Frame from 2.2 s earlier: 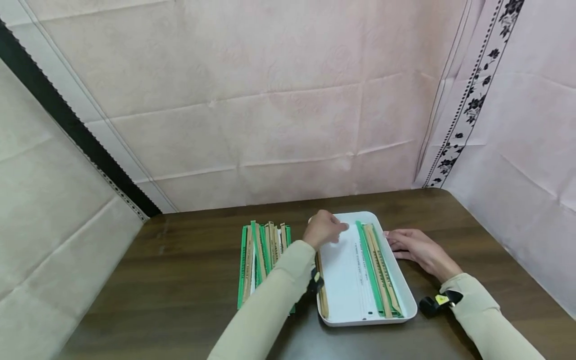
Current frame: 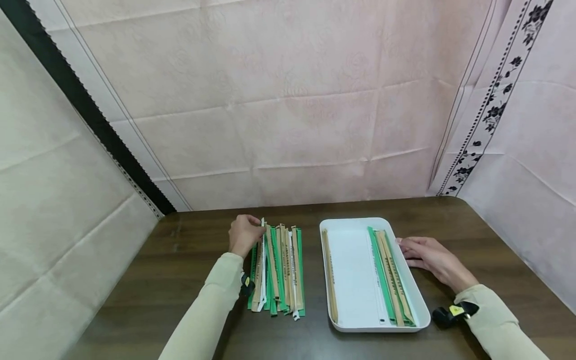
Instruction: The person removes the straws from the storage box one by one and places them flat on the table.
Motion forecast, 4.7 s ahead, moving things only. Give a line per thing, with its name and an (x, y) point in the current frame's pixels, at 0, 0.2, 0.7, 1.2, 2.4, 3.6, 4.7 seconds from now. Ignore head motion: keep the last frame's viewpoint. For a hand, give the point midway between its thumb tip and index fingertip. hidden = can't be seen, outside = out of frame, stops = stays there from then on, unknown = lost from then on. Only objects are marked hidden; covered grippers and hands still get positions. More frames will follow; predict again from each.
white paper-wrapped straw: (264, 264) (268, 262) (276, 256) stops
green paper-wrapped straw: (382, 273) (382, 273) (382, 273) (382, 273) (373, 274) (274, 260) (286, 246)
left hand: (262, 227) (261, 228) (293, 214) (358, 227) (360, 242) (270, 231) (335, 228)

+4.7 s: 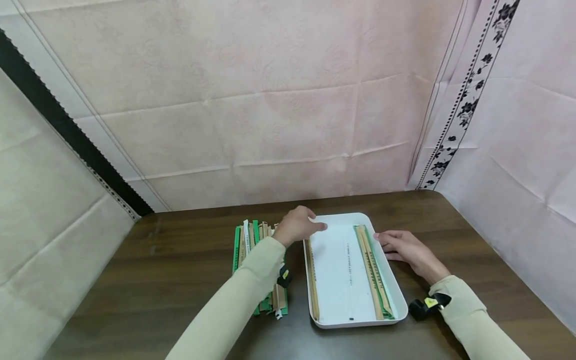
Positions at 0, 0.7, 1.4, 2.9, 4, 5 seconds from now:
brown paper-wrapped straw: (312, 276) (323, 273) (331, 274) (339, 278) (271, 254) (278, 242)
brown paper-wrapped straw: hidden (312, 277) (322, 277) (345, 271) stops
left hand: (317, 225) (320, 239) (324, 245) (329, 244) (272, 220) (319, 222)

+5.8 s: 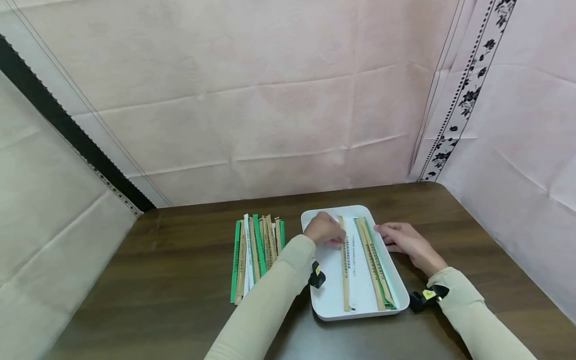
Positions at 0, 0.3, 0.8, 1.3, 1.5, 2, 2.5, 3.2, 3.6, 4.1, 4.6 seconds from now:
brown paper-wrapped straw: (345, 263) (337, 252) (287, 245) (236, 252) (228, 254) (223, 260) (214, 256) stops
left hand: (339, 235) (332, 221) (288, 214) (242, 222) (233, 227) (233, 233) (233, 233) (283, 215) (330, 225) (342, 234) (343, 224)

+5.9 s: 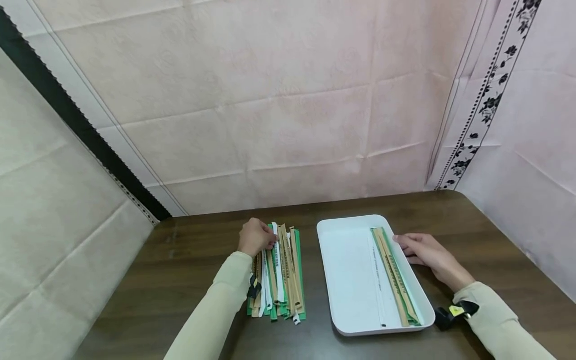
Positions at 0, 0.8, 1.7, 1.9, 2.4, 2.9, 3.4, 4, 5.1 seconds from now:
white paper-wrapped straw: (378, 277) (378, 277) (379, 279) (380, 279) (366, 276) (372, 265) (327, 261) (281, 255) (289, 245)
left hand: (275, 237) (319, 212) (367, 247) (370, 250) (369, 247) (366, 234) (320, 230) (281, 233) (304, 229)

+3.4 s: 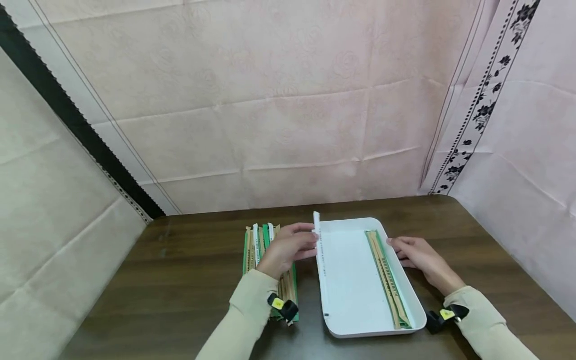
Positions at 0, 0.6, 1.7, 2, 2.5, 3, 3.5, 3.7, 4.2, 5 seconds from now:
white paper-wrapped straw: (322, 264) (279, 259) (291, 256) stops
brown paper-wrapped straw: (383, 280) (383, 280) (383, 280) (383, 280) (384, 280) (388, 277) (361, 259) (336, 255) (286, 257) (258, 263)
left hand: (316, 232) (277, 234) (299, 231) (341, 231) (368, 248) (372, 250) (348, 230) (326, 226) (277, 228) (251, 237)

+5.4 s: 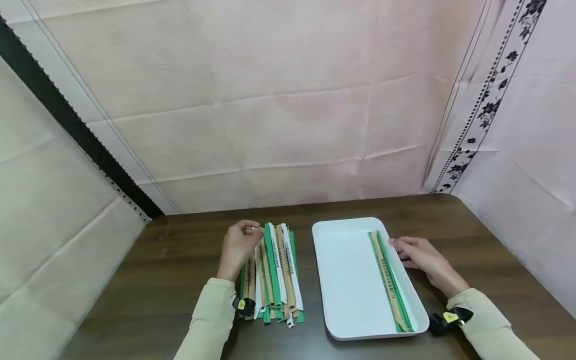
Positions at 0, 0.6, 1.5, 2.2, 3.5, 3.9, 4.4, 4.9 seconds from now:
brown paper-wrapped straw: (389, 282) (389, 282) (387, 284) (360, 256) (247, 264) (242, 269) stops
left hand: (262, 229) (356, 247) (373, 256) (353, 225) (246, 242) (246, 241) (293, 233) (355, 242)

